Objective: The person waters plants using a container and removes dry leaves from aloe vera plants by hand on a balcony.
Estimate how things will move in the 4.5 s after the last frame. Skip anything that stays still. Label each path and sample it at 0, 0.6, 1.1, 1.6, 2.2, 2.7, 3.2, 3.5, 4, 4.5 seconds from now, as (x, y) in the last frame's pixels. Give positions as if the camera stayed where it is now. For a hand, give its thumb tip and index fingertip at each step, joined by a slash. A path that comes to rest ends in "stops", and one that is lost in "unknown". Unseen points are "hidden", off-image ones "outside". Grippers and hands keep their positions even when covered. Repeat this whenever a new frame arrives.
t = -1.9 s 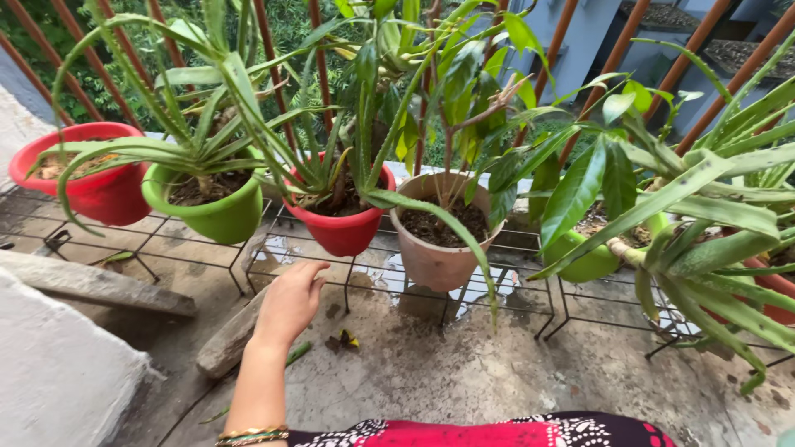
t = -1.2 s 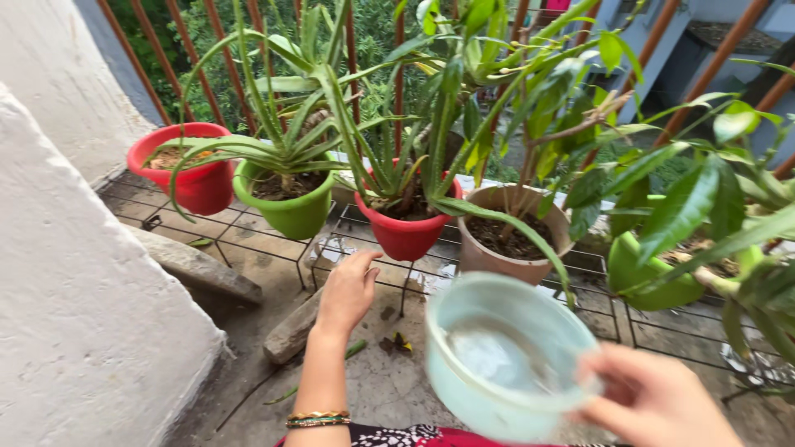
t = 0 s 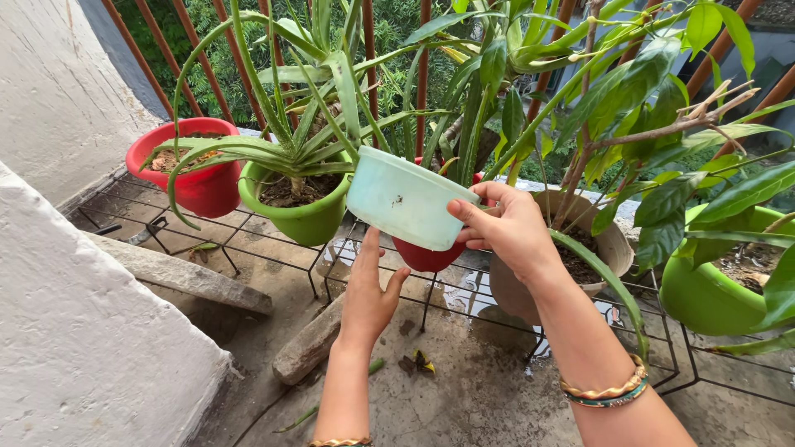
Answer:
light blue plastic container: (407, 200) (411, 198) (402, 207) (395, 212) (393, 208) (396, 210) (396, 209) (399, 210) stops
left hand: (407, 270)/(374, 225) (412, 271)/(383, 223) (421, 273)/(395, 231) (401, 268)/(379, 217) (403, 253)/(373, 214) (410, 253)/(372, 209) (407, 256)/(375, 213) (409, 255)/(376, 214) stops
right hand: (454, 204)/(459, 201) (456, 200)/(461, 199) (439, 220)/(451, 214) (428, 234)/(449, 218) (460, 217)/(452, 204) (439, 213)/(433, 202) (450, 199)/(439, 198) (465, 223)/(450, 209) (468, 266)/(460, 230) (461, 251)/(453, 231)

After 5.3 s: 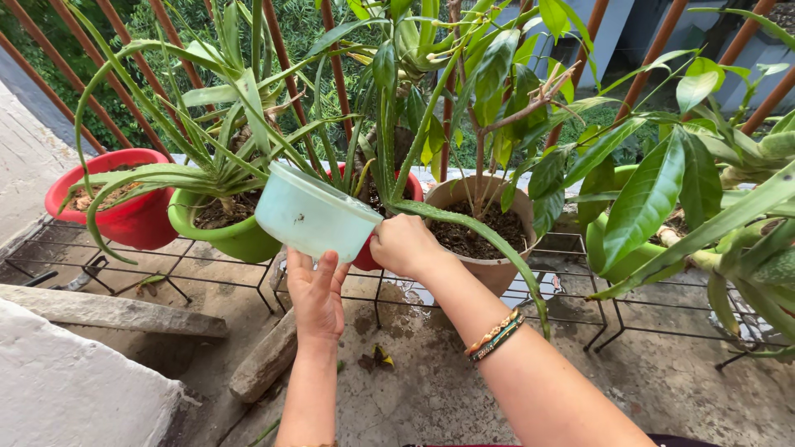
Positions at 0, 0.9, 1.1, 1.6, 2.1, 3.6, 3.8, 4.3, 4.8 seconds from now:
right hand: (374, 235)/(383, 242) (391, 253)/(387, 247) (392, 257)/(390, 249) (395, 253)/(386, 242) (397, 255)/(388, 244) (396, 256)/(393, 245) (395, 258)/(394, 247) (398, 250)/(391, 237) (386, 249)/(387, 244)

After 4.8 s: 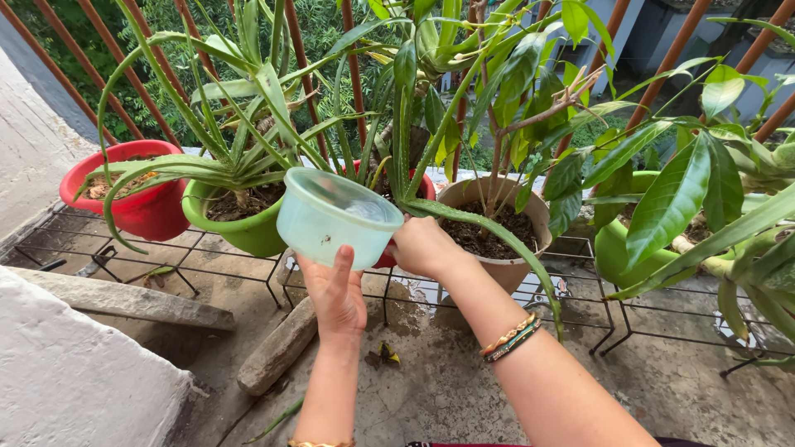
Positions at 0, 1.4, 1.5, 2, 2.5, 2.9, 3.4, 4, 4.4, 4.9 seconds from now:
left hand: (351, 247)/(301, 215) (386, 260)/(285, 224) stops
right hand: (396, 247)/(397, 243) (404, 218)/(401, 216) stops

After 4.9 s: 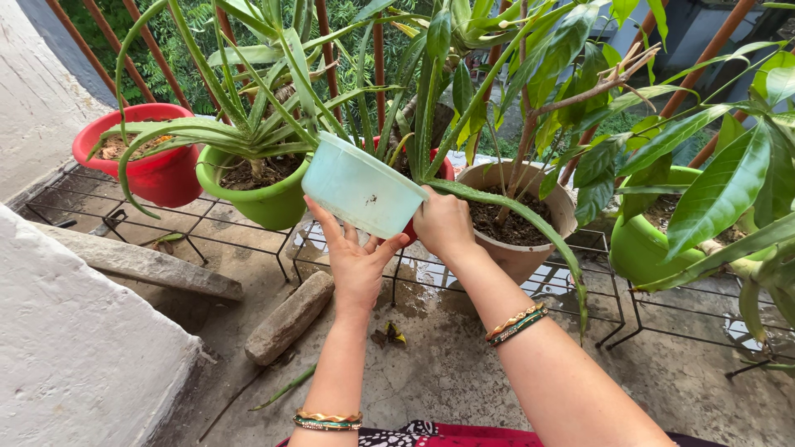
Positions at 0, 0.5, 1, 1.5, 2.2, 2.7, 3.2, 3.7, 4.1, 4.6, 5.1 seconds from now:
left hand: (406, 240)/(305, 197) (406, 240)/(305, 197) (401, 241)/(307, 196) (404, 237)/(307, 196) (406, 238)/(308, 197) (404, 239)/(307, 194) (404, 239)/(307, 193) (407, 239)/(309, 193) (408, 239)/(309, 192) (407, 239)/(310, 193) (370, 219)/(315, 186)
right hand: (420, 202)/(418, 196) (418, 200)/(416, 193) (419, 201)/(413, 190) (420, 200)/(409, 179) (421, 199)/(408, 174) (423, 201)/(410, 180) (422, 201)/(411, 182) (422, 201)/(412, 179) (421, 199)/(413, 183) (422, 199)/(416, 186) (423, 200)/(419, 192)

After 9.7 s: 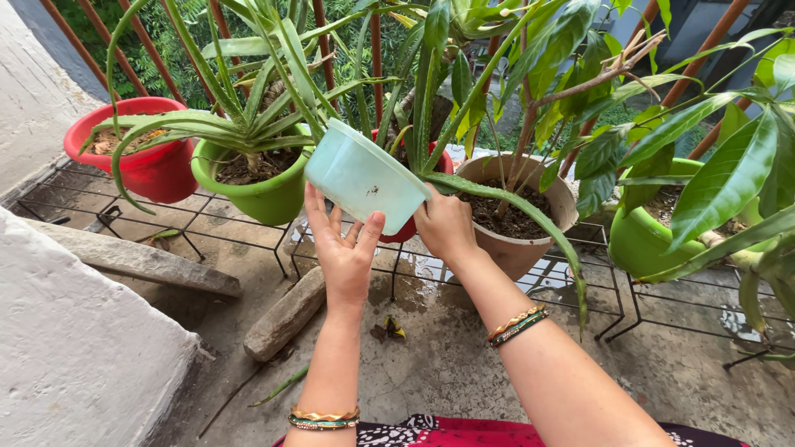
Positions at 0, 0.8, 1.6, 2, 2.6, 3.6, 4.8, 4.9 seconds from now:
light blue plastic container: (364, 178) (361, 183) (489, 219) (510, 230) (515, 211) (508, 211) (498, 204) (499, 202)
left hand: (382, 216)/(311, 180) (358, 225)/(317, 181) (468, 278)/(414, 216) (507, 278)/(448, 205) (496, 247)/(455, 191) (481, 244)/(452, 197) (467, 231)/(445, 188) (470, 229)/(442, 187)
right hand: (416, 196)/(416, 191) (417, 209)/(412, 179) (540, 247)/(552, 215) (541, 260)/(559, 226) (559, 248)/(578, 197) (547, 257)/(582, 196) (532, 259)/(565, 195) (535, 258)/(566, 194)

